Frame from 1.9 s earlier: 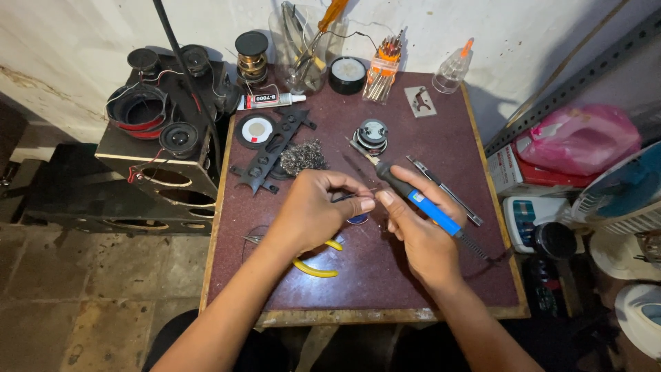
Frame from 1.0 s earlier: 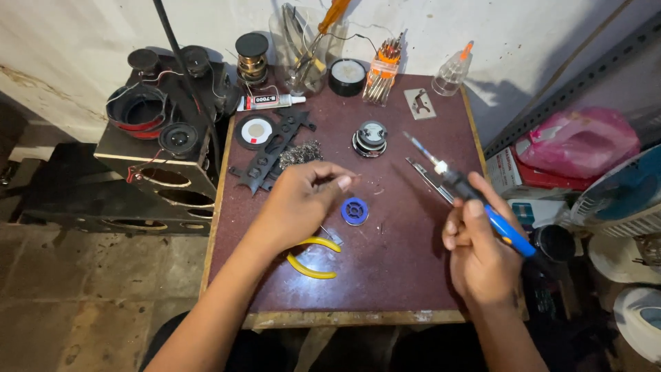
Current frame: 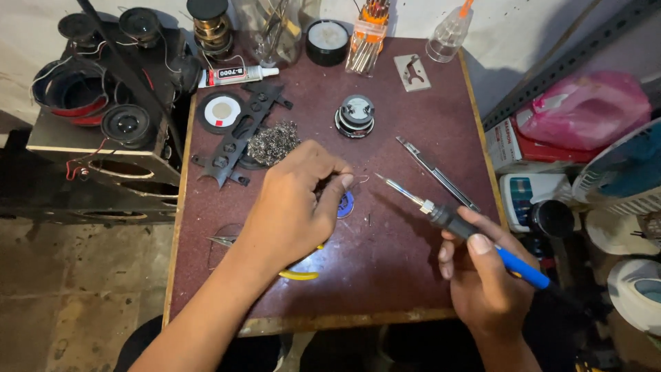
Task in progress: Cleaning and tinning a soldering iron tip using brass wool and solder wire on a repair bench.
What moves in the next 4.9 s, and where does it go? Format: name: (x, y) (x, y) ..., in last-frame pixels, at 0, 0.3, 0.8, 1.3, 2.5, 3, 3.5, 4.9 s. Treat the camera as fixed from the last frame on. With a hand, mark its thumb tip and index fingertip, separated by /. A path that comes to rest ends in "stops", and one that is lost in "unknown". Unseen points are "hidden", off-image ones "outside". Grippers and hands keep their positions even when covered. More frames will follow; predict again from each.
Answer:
blue soldering iron: (470, 235) (465, 233) (463, 236) (463, 235) (457, 239) stops
right hand: (476, 241)/(462, 211) (471, 241)/(459, 210) (467, 240)/(454, 210) (466, 238)/(454, 210) (456, 239)/(449, 210) stops

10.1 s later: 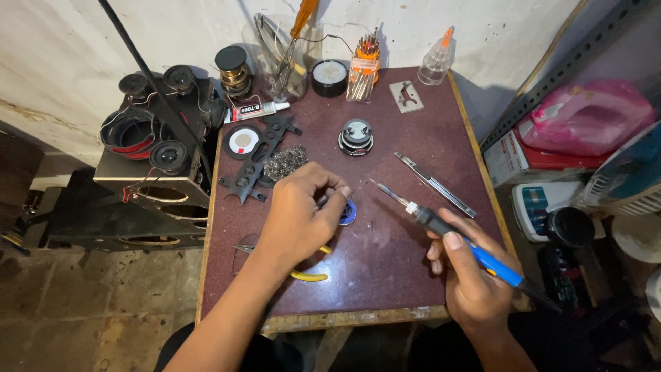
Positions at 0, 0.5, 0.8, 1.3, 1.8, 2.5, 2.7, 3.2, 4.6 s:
blue soldering iron: (452, 234) (437, 245) (437, 246) (436, 245) (436, 246) (453, 239) (452, 239) (454, 239) (452, 210)
thin piece of wire: (352, 188) (351, 189) (352, 189) (351, 190) (351, 190) (349, 187) (350, 187) (344, 189) (401, 229)
left hand: (341, 191)/(345, 197) (343, 193)/(344, 197) (342, 192)/(345, 199) (342, 192)/(345, 199) (343, 192)/(345, 199) (341, 189)/(344, 198) (344, 189)/(344, 199) (342, 191)/(345, 200) (396, 233)/(394, 231)
right hand: (450, 236)/(443, 211) (433, 247)/(428, 221) (433, 249)/(428, 222) (433, 248)/(426, 222) (432, 247)/(425, 221) (451, 241)/(446, 215) (451, 242)/(444, 217) (454, 243)/(445, 216) (424, 237)/(440, 198)

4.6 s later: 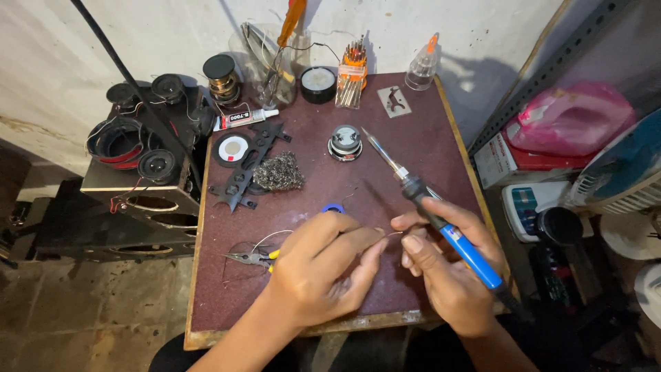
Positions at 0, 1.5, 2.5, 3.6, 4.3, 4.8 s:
blue soldering iron: (436, 215) (473, 185) (469, 160) (441, 128) (449, 128) (423, 156)
thin piece of wire: (384, 236) (319, 184) (341, 160) (346, 155) (336, 154) (370, 168)
left hand: (380, 239)/(378, 237) (314, 188)/(310, 190) (337, 166)/(340, 160) (335, 160)/(336, 153) (327, 161)/(328, 157) (365, 166)/(366, 169)
right hand: (410, 242)/(425, 202) (490, 188)/(466, 163) (469, 155)/(452, 145) (436, 118)/(428, 126) (441, 122)/(432, 109) (388, 172)/(393, 146)

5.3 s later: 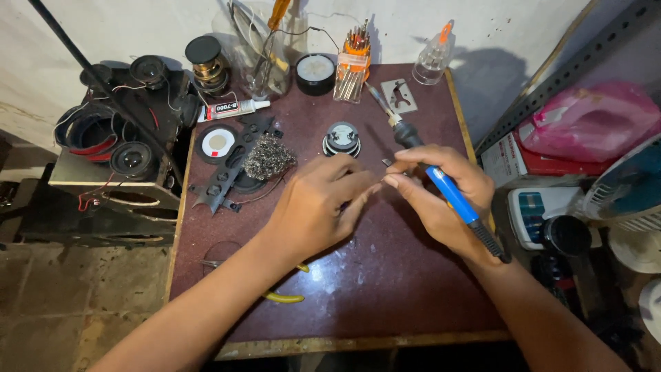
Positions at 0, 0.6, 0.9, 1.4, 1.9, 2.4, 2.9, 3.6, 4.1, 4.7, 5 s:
blue soldering iron: (426, 162) (424, 157) (438, 148) (443, 129) (434, 126) (429, 121) stops
thin piece of wire: (380, 182) (356, 166) (344, 158) (338, 157) stops
left hand: (375, 189)/(375, 186) (353, 165)/(358, 165) (335, 159)/(337, 156) (326, 161)/(330, 160) (330, 157)/(330, 159) stops
right hand: (391, 176)/(398, 155) (388, 174)/(396, 154) (418, 154)/(418, 124) (431, 131)/(430, 123) (417, 118)/(427, 133) (415, 113)/(428, 124) stops

